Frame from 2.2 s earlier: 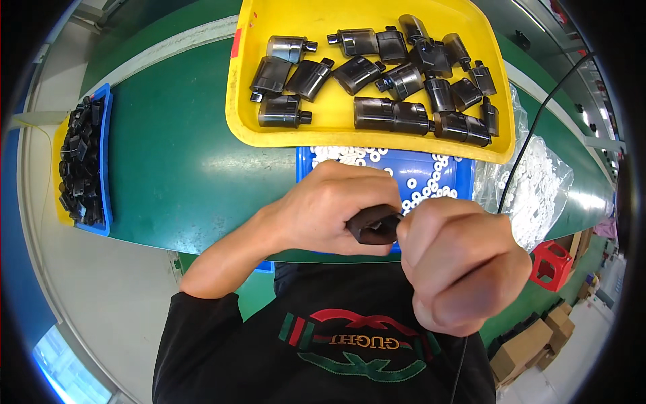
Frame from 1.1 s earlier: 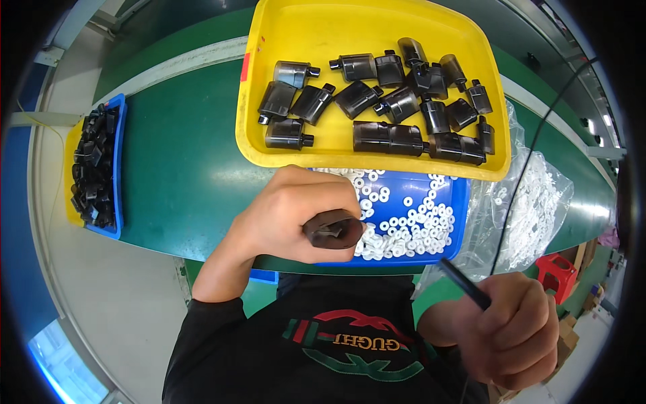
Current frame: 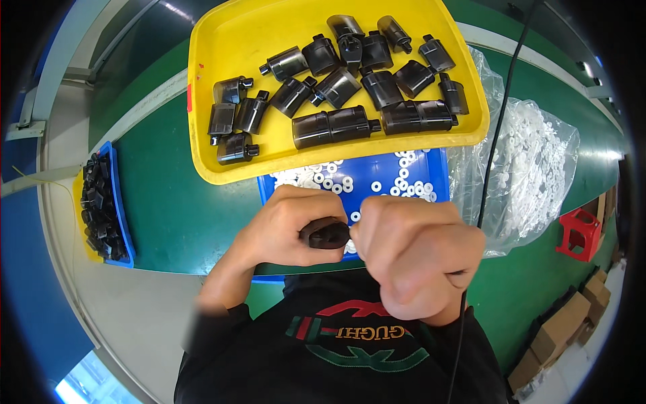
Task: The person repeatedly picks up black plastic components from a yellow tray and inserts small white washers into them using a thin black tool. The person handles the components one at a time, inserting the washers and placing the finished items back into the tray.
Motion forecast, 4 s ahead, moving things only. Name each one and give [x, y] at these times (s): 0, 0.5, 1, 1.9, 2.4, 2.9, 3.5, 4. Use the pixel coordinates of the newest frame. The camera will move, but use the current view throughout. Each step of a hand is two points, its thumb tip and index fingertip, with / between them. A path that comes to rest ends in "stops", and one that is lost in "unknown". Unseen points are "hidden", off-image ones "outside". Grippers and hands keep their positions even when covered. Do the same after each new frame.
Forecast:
thin black rod tool: hidden hidden hidden [443, 201] [443, 204] [451, 204] [456, 203] hidden
black plastic shell: [324, 233] [318, 244] [305, 241] outside outside stops
black plastic shell: [251, 113] [251, 113] [251, 113] [251, 113] [251, 113] [254, 123] [274, 222] [304, 195]
black plastic shell: [231, 90] [231, 90] [231, 90] [231, 90] [229, 99] [242, 71] stops
left hand: [336, 250]/[340, 224] [339, 262]/[343, 229] [320, 251]/[321, 227] outside [237, 129]/[222, 96] [257, 144]/[247, 96] [282, 250]/[281, 189] [316, 220]/[327, 176]
right hand: [370, 278]/[399, 292] [326, 281]/[363, 295] [343, 302]/[372, 300] [384, 211]/[387, 202] [372, 211]/[377, 198] [381, 210]/[381, 195] [385, 208]/[391, 203] [366, 224]/[377, 198]

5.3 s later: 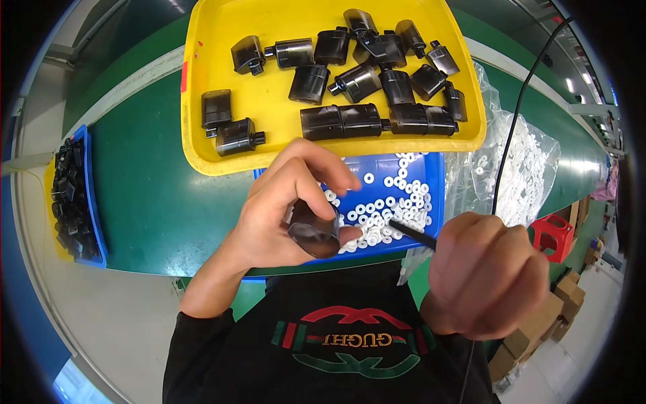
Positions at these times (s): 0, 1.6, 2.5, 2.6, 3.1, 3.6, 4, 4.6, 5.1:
thin black rod tool: [414, 234] [438, 214] [419, 191] [416, 191] [421, 192] [430, 193] [435, 190] [434, 187] [421, 182]
black plastic shell: [314, 229] [308, 207] outside outside outside stops
black plastic shell: [237, 137] [237, 137] [237, 137] [237, 137] [237, 137] [237, 145] [255, 141] [231, 116] [302, 130]
left hand: [356, 236]/[333, 208] [337, 201]/[317, 197] outside outside outside [244, 164]/[243, 131] [278, 166]/[264, 121] [266, 139]/[246, 94] [298, 149]/[317, 106]
right hand: [454, 234]/[437, 240] [383, 259]/[394, 265] [351, 194]/[358, 179] [355, 194]/[359, 179] [361, 199]/[362, 186] [361, 191]/[362, 180] [363, 187]/[365, 175] [363, 182]/[365, 175] [355, 195]/[359, 189]

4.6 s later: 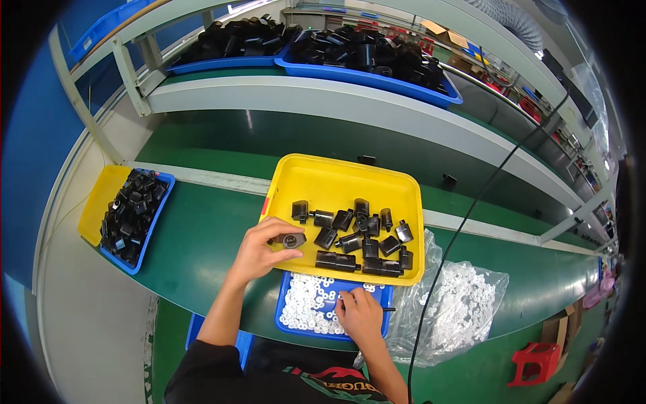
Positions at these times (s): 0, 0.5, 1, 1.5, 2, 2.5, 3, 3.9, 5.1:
thin black rod tool: [388, 309] [380, 306] [382, 308] [380, 303] [377, 291] [369, 299] [366, 302] [360, 308] [371, 267]
black plastic shell: [291, 239] [316, 257] [317, 256] [328, 267] [331, 275] [333, 290] [333, 293] stops
small white washer: hidden hidden hidden hidden [350, 277] hidden hidden [337, 296] hidden
left hand: [301, 256]/[299, 232] [312, 267]/[328, 249] [312, 264]/[317, 243] [321, 274]/[330, 255] [323, 285]/[337, 259] [320, 302]/[337, 266] [319, 305]/[336, 271] [311, 288]/[327, 270] [311, 294]/[332, 273]
right hand: [342, 301]/[344, 296] [335, 306]/[339, 302] [334, 309]/[339, 302] [334, 312]/[334, 306] [353, 281]/[356, 270] [337, 302]/[342, 282] [335, 306]/[340, 285] [338, 303]/[343, 288] [336, 311]/[338, 291]

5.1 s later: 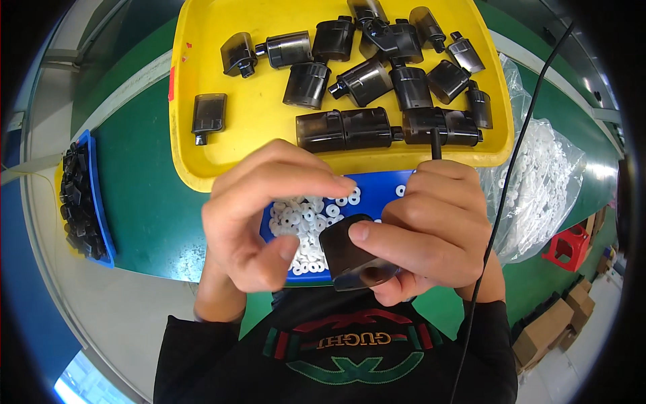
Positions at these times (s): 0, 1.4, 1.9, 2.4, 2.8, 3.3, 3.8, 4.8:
thin black rod tool: [436, 149] hidden hidden hidden hidden hidden hidden [415, 325]
black plastic shell: [358, 252] [320, 215] [296, 233] [279, 204] [267, 143] [243, 160] [249, 212] [344, 267]
left hand: [299, 244]/[334, 181] [345, 227]/[338, 192] [347, 228]/[318, 201] [328, 195]/[303, 177] [290, 145]/[281, 115] [274, 168]/[252, 131] [301, 207]/[276, 169] [368, 277]/[357, 251]
right hand: [364, 281]/[360, 230] [380, 360]/[424, 326] [373, 303]/[397, 325] [346, 233]/[345, 262] [390, 255]/[365, 276] [367, 222]/[363, 207] [342, 216]/[342, 199] [490, 398]/[485, 392]

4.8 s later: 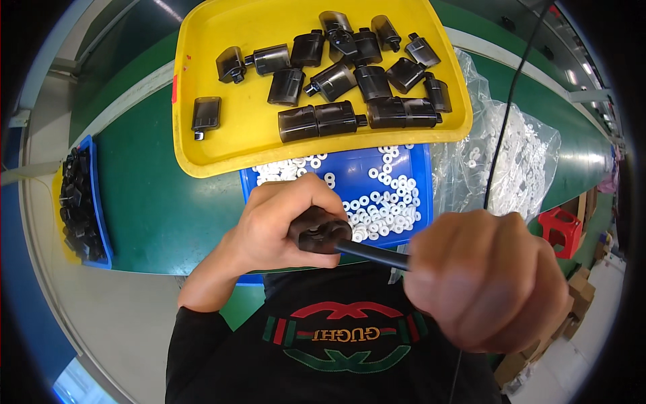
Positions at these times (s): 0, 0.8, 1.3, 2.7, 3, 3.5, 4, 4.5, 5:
thin black rod tool: [378, 256] [370, 205] [364, 176] hidden hidden hidden hidden hidden hidden
black plastic shell: [320, 231] [305, 244] [235, 142] outside stops
black plastic shell: [230, 65] [230, 65] [230, 65] [230, 65] [227, 66] [217, 56] [225, 127] [259, 131] [222, 159]
left hand: [344, 245]/[331, 218] [344, 251]/[327, 221] [270, 164]/[245, 132] [253, 15]/outside [242, 64]/[229, 53] [232, 72]/[216, 43] [245, 139]/[233, 102] [245, 144]/[274, 98] [201, 199]/[210, 105]
right hand: [473, 327]/[469, 327] [353, 291]/[374, 305] [353, 270]/[366, 278] [299, 215]/[292, 201] [302, 219]/[291, 204] [303, 210]/[298, 195] [312, 207]/[311, 199] [315, 203]/[310, 201] [311, 215]/[306, 202]

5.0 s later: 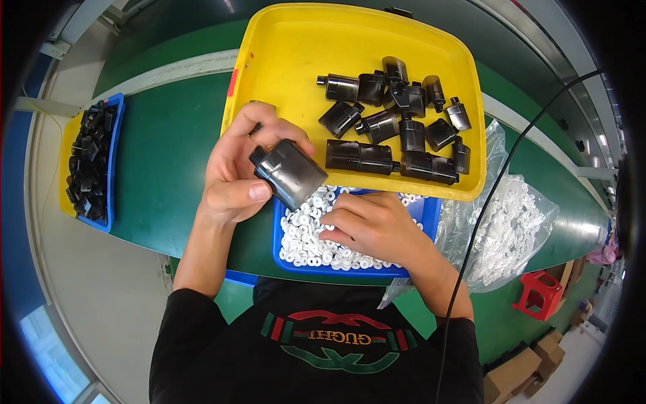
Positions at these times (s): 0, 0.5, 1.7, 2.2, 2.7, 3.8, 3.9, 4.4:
thin black rod tool: hidden hidden [427, 257] [406, 215] [428, 245] [391, 273] [370, 256] [361, 246]
black plastic shell: [290, 174] [311, 180] [343, 215] [346, 226] [357, 264] [342, 243] [332, 243] [343, 247]
left hand: [256, 201]/[282, 116] [304, 213]/[301, 155] [342, 237]/[330, 194] [347, 245]/[339, 193] [288, 242]/[304, 169] [343, 261]/[351, 240] [344, 260]/[350, 239] [353, 266]/[359, 241]
right hand: [329, 235]/[330, 223] [350, 218]/[332, 199] [349, 252]/[356, 222] [350, 247]/[351, 200] [358, 279]/[371, 239] [449, 351]/[458, 355] [395, 330]/[429, 343] [364, 299]/[389, 317]

